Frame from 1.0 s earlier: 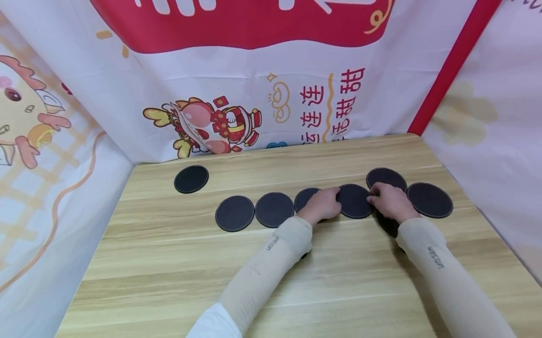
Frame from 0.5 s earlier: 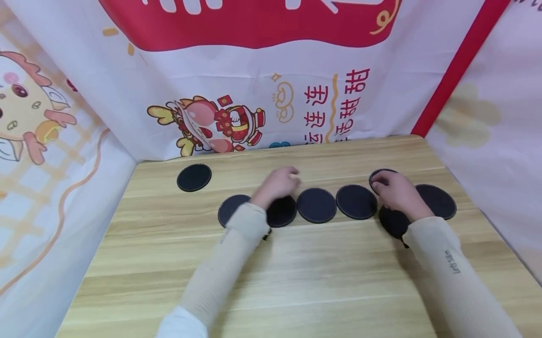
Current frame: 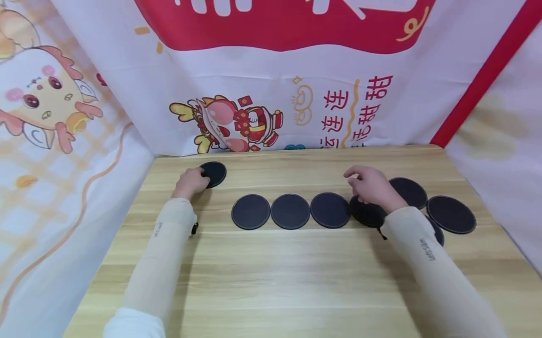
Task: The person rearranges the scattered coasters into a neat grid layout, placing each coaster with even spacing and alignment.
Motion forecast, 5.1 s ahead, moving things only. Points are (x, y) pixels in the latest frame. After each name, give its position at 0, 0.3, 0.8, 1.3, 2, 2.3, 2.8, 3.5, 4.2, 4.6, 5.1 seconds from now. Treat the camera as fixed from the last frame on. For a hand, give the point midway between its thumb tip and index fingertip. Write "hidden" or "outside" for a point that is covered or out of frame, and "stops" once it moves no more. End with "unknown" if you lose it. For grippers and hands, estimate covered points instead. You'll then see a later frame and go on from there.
dark green round coaster: (211, 175) (211, 175) (215, 185) (217, 184) (222, 171) (225, 168) (229, 173) (235, 188) (245, 227) (248, 244) (248, 252)
left hand: (201, 173) (199, 178) (202, 181) (203, 183) (204, 171) (207, 168) (211, 172) (214, 186) (226, 220) (231, 236) (233, 245)
right hand: (340, 178) (284, 173) (225, 178) (226, 180) (233, 167) (236, 162) (241, 166) (247, 181) (255, 216) (256, 236) (257, 248)

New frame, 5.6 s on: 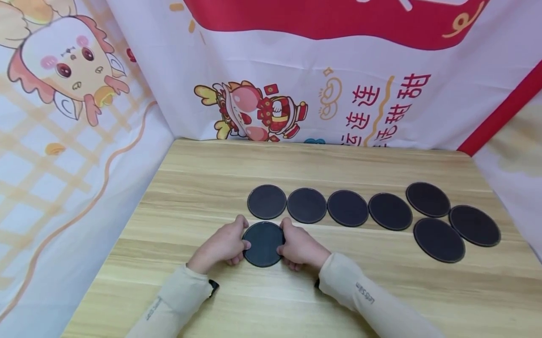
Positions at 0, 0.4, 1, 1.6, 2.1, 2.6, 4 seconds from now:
black round coaster: (439, 239) (439, 239) (439, 239) (439, 239) (439, 239) (444, 249) (361, 229)
left hand: (246, 236) (246, 235) (247, 230) (308, 216) (404, 242) (426, 241) (341, 216)
right hand: (274, 241) (274, 239) (274, 236) (347, 240) (437, 245) (459, 253) (375, 223)

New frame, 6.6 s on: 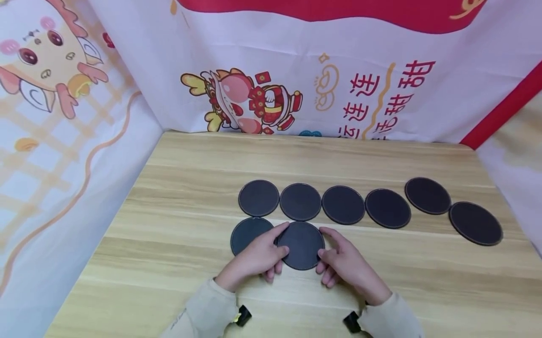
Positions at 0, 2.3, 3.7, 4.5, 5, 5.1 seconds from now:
black round coaster: (475, 223) (492, 232) (468, 229) (427, 231) (392, 236) (384, 238)
left hand: (286, 235) (466, 227) (437, 212) (400, 216) (368, 222) (361, 223)

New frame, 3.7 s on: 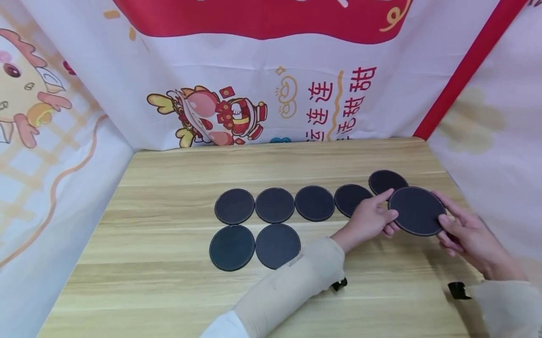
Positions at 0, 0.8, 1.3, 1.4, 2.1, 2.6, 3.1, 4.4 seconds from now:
black round coaster: (418, 211) (384, 218) (355, 227) (349, 229) (327, 244) stops
left hand: (391, 200) (361, 207) (334, 215) (328, 218) (308, 236) (312, 237) (311, 235) (356, 190)
right hand: (431, 204) (396, 209) (364, 217) (357, 220) (331, 236) (330, 235) (330, 234) (398, 193)

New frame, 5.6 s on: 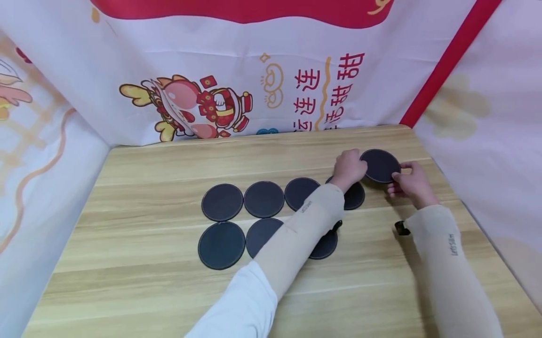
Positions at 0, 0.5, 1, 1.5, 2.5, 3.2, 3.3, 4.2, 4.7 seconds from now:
black round coaster: (379, 166) (379, 163) (376, 164) (375, 174) (367, 207) (365, 227) (365, 228) (359, 232) (357, 231)
left hand: (355, 162) (357, 154) (356, 156) (355, 165) (346, 199) (344, 223) (344, 223) (344, 228) (342, 227)
right hand: (390, 169) (391, 163) (390, 160) (390, 169) (380, 197) (375, 216) (374, 216) (369, 224) (367, 223)

